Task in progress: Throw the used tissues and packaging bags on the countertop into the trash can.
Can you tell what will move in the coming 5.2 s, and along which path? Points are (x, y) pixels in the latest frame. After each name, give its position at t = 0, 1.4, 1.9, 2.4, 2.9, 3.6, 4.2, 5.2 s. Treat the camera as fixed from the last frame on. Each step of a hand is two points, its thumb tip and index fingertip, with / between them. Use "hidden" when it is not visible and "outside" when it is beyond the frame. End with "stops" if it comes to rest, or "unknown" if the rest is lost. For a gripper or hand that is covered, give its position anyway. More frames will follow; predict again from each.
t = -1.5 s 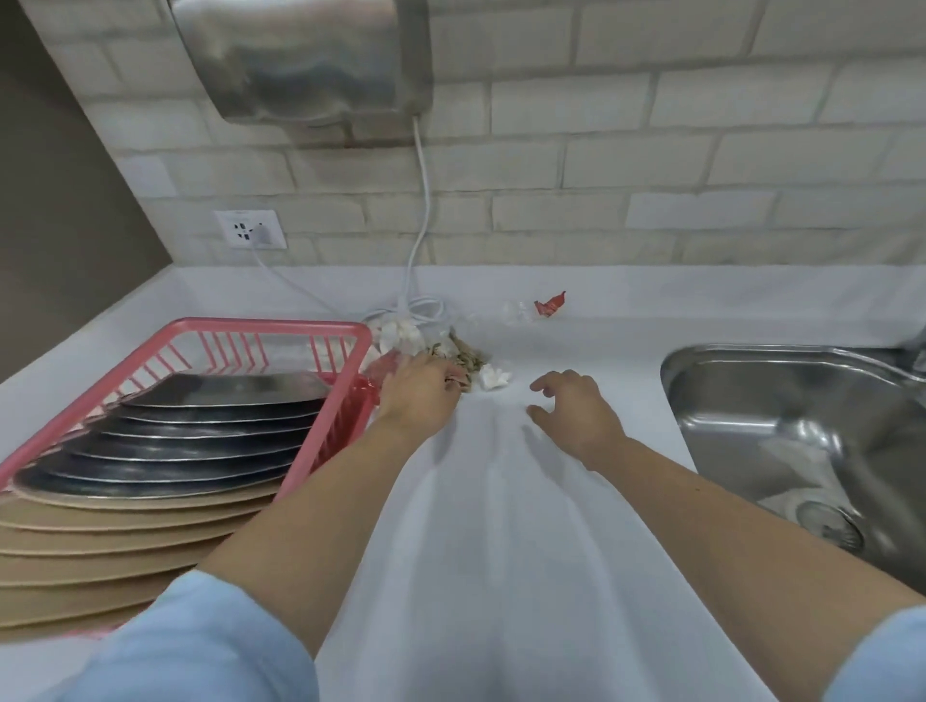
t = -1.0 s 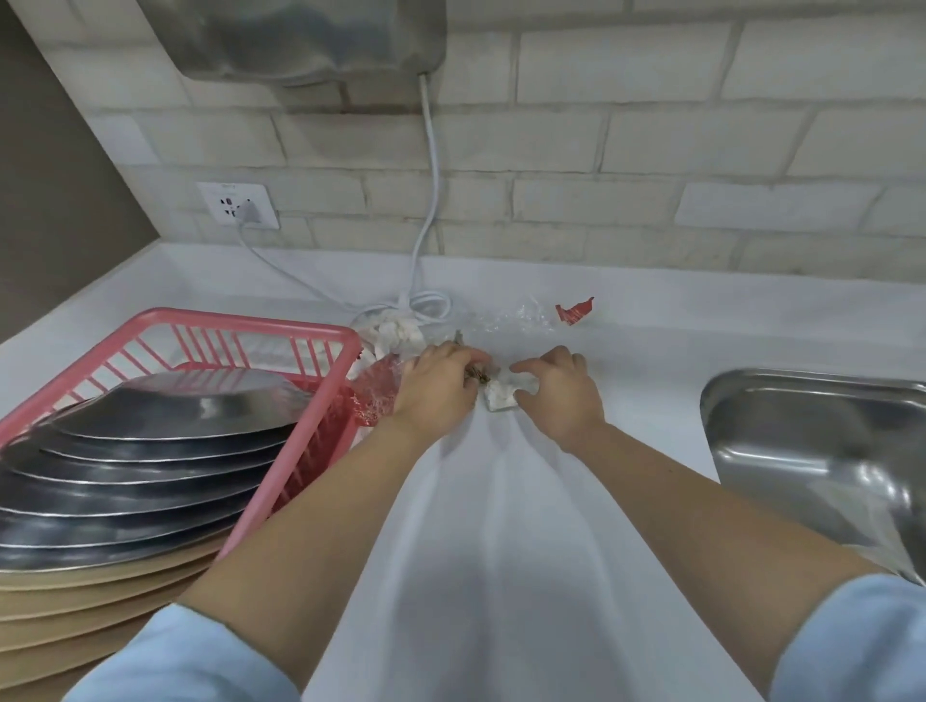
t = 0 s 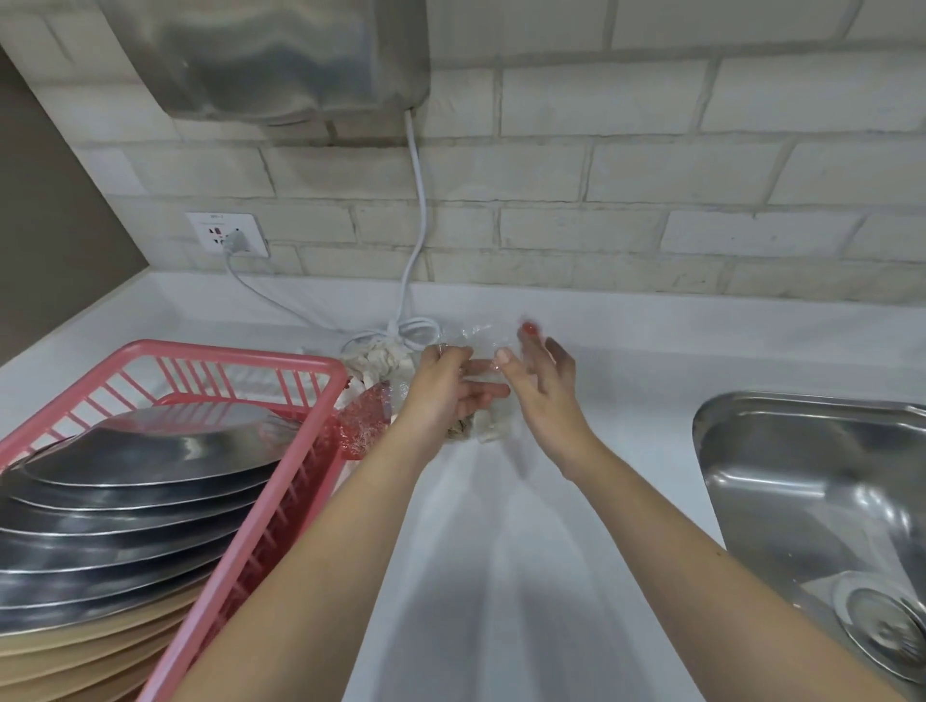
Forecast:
clear plastic wrapper with red tip: (506, 344) (522, 411) (466, 485) outside outside outside outside outside
small white tissue wad: (489, 427) (486, 453) (450, 520) outside outside hidden hidden outside
left hand: (467, 349)/(469, 349) (489, 450)/(492, 449) (508, 523)/(488, 498) outside outside outside outside outside
right hand: (499, 353)/(508, 330) (553, 408)/(548, 399) (491, 467)/(480, 479) outside outside outside outside outside

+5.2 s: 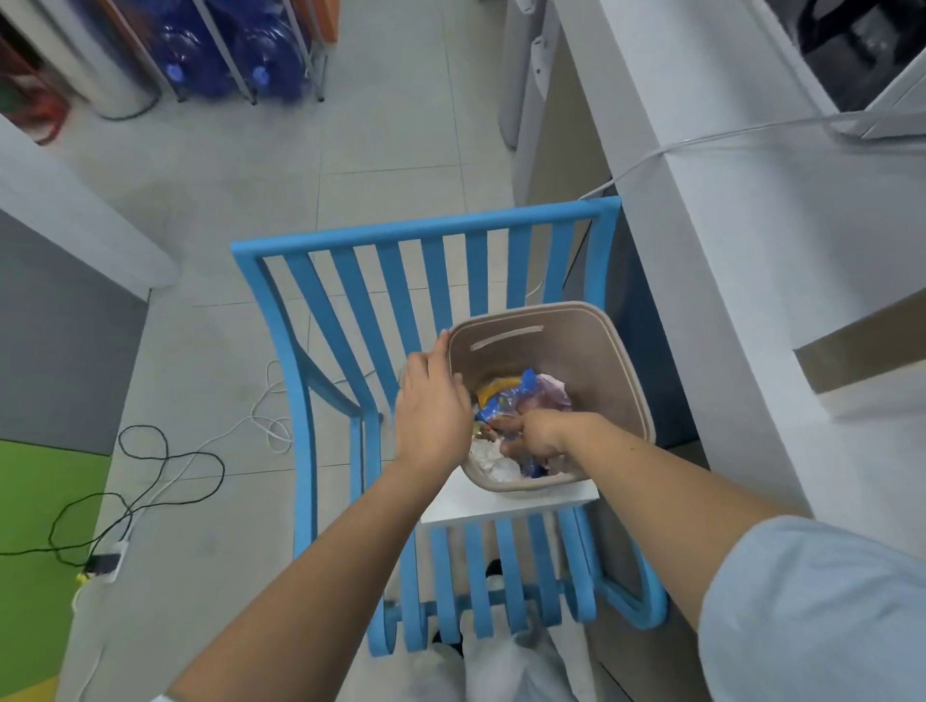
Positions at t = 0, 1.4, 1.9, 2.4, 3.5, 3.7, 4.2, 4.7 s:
left hand: (452, 372)/(441, 328) (523, 417)/(515, 372) outside/(813, 614) unknown
right hand: (500, 447)/(492, 421) (604, 475)/(594, 428) outside unknown

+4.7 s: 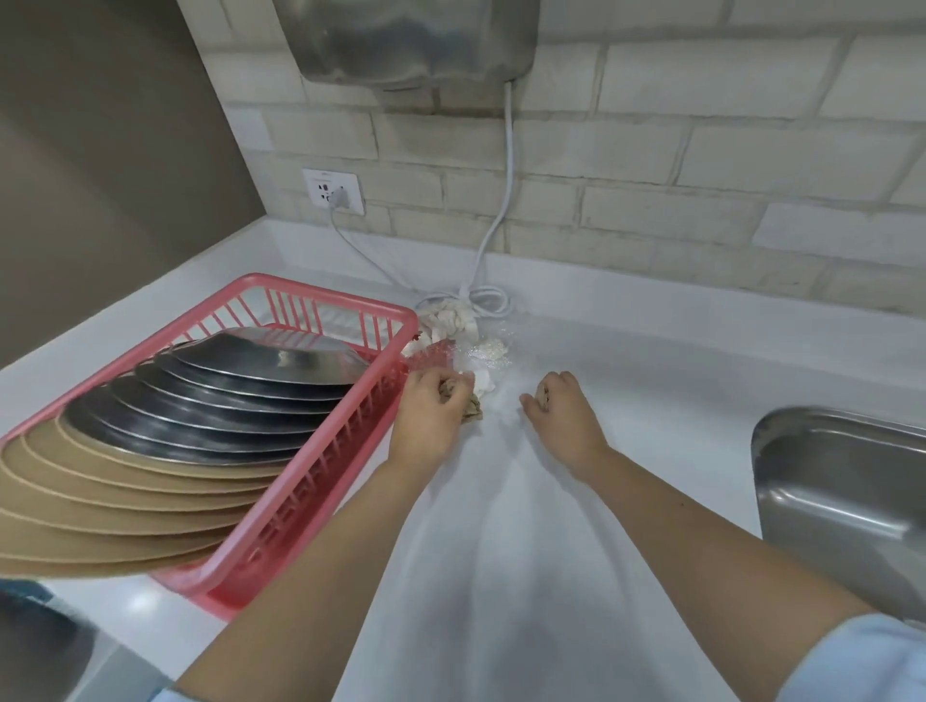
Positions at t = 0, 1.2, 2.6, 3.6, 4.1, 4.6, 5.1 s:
crumpled brown paper napkin: (460, 397) hidden outside hidden hidden hidden hidden
small brown paper napkin: (544, 395) hidden outside hidden hidden hidden hidden
left hand: (467, 378)/(468, 381) outside outside outside/(96, 671) (355, 610)/(366, 585) (423, 458)/(416, 432) (429, 389)/(399, 377)
right hand: (526, 394)/(540, 404) outside outside outside/(108, 690) (422, 597)/(408, 573) (492, 471)/(479, 454) (491, 410)/(481, 382)

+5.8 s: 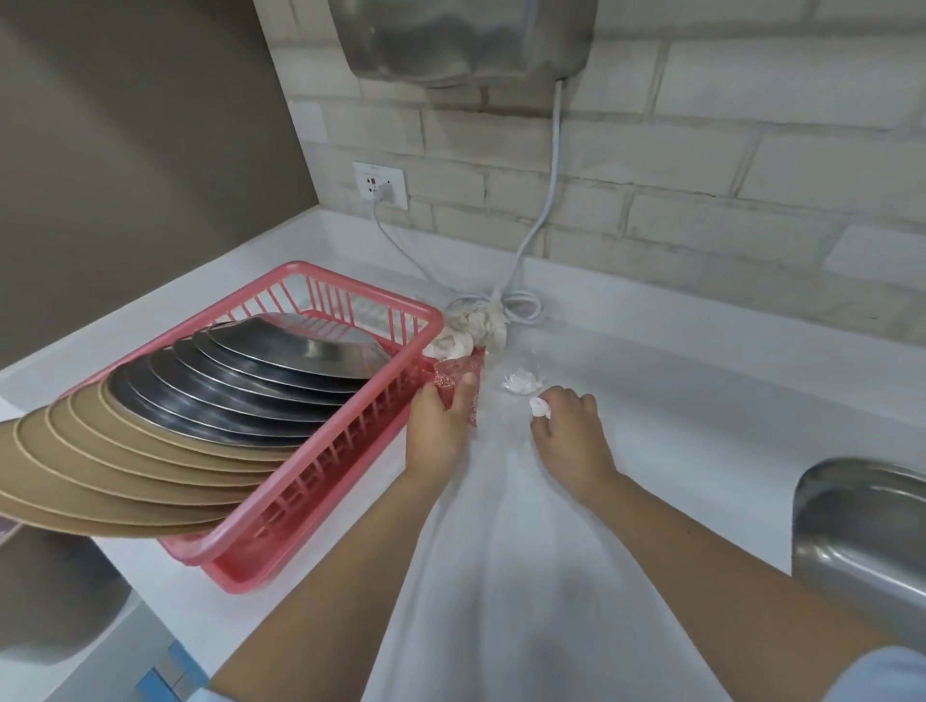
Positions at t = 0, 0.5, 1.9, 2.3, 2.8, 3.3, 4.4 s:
red printed clear plastic bag: (457, 375) (497, 354) (369, 584) (146, 701) outside outside outside
crumpled white tissue: (540, 407) (578, 388) (407, 619) outside outside outside outside
left hand: (470, 372)/(460, 404) (465, 366)/(474, 358) (349, 587)/(362, 541) (120, 675)/(186, 676) outside outside outside
right hand: (545, 417)/(538, 406) (525, 398)/(581, 343) (351, 630)/(384, 593) outside outside outside (2, 537)/(6, 532)

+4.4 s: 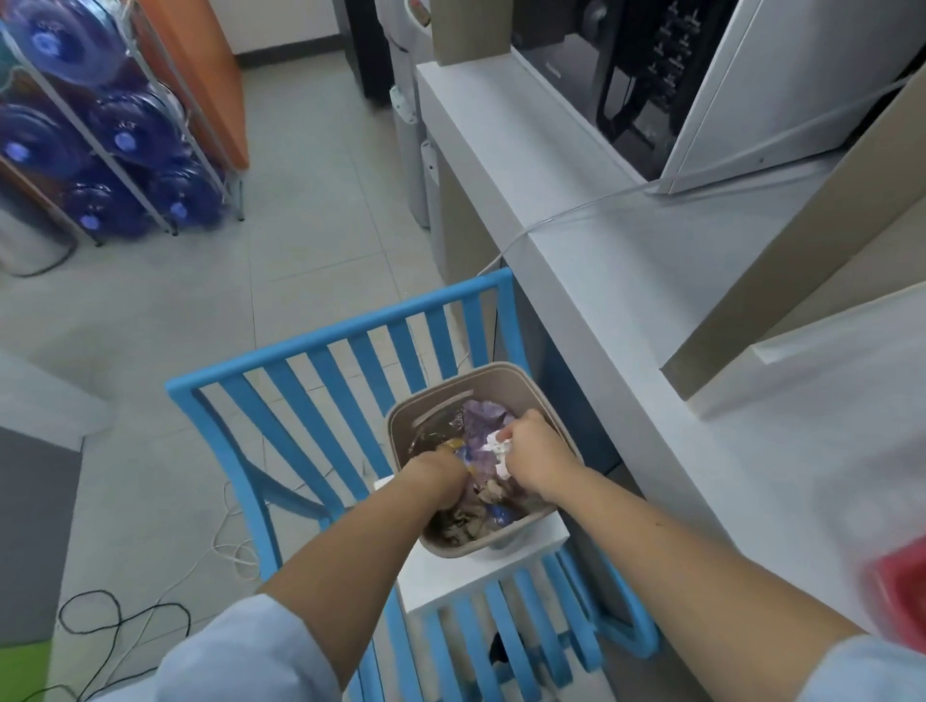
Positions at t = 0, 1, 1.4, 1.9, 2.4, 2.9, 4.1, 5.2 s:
crumpled white tissue: (498, 453) (474, 478) (486, 485) stops
left hand: (449, 487)/(452, 478) (429, 451)/(428, 428) (430, 466)/(435, 435) (644, 595)/(621, 526) outside unknown
right hand: (513, 453)/(504, 436) (480, 484)/(476, 484) (518, 476)/(494, 463) (733, 664)/(753, 579) outside unknown

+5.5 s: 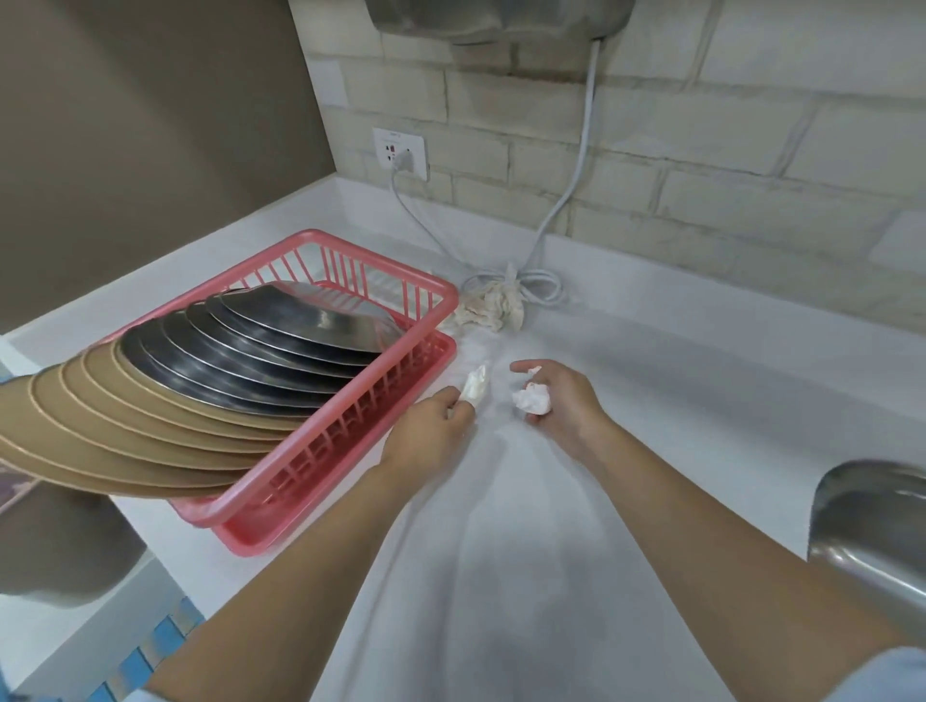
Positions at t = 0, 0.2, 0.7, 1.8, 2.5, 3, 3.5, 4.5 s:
twisted white tissue: (475, 386) (478, 400) (392, 490) outside outside outside outside outside
crumpled white tissue: (531, 398) (520, 440) (428, 528) outside outside outside outside outside
left hand: (462, 403)/(458, 425) (462, 418)/(459, 435) (370, 477)/(362, 495) outside outside outside outside outside/(44, 552)
right hand: (533, 381)/(509, 371) (482, 382)/(481, 410) (378, 471)/(381, 499) outside outside outside outside (37, 598)/(127, 543)

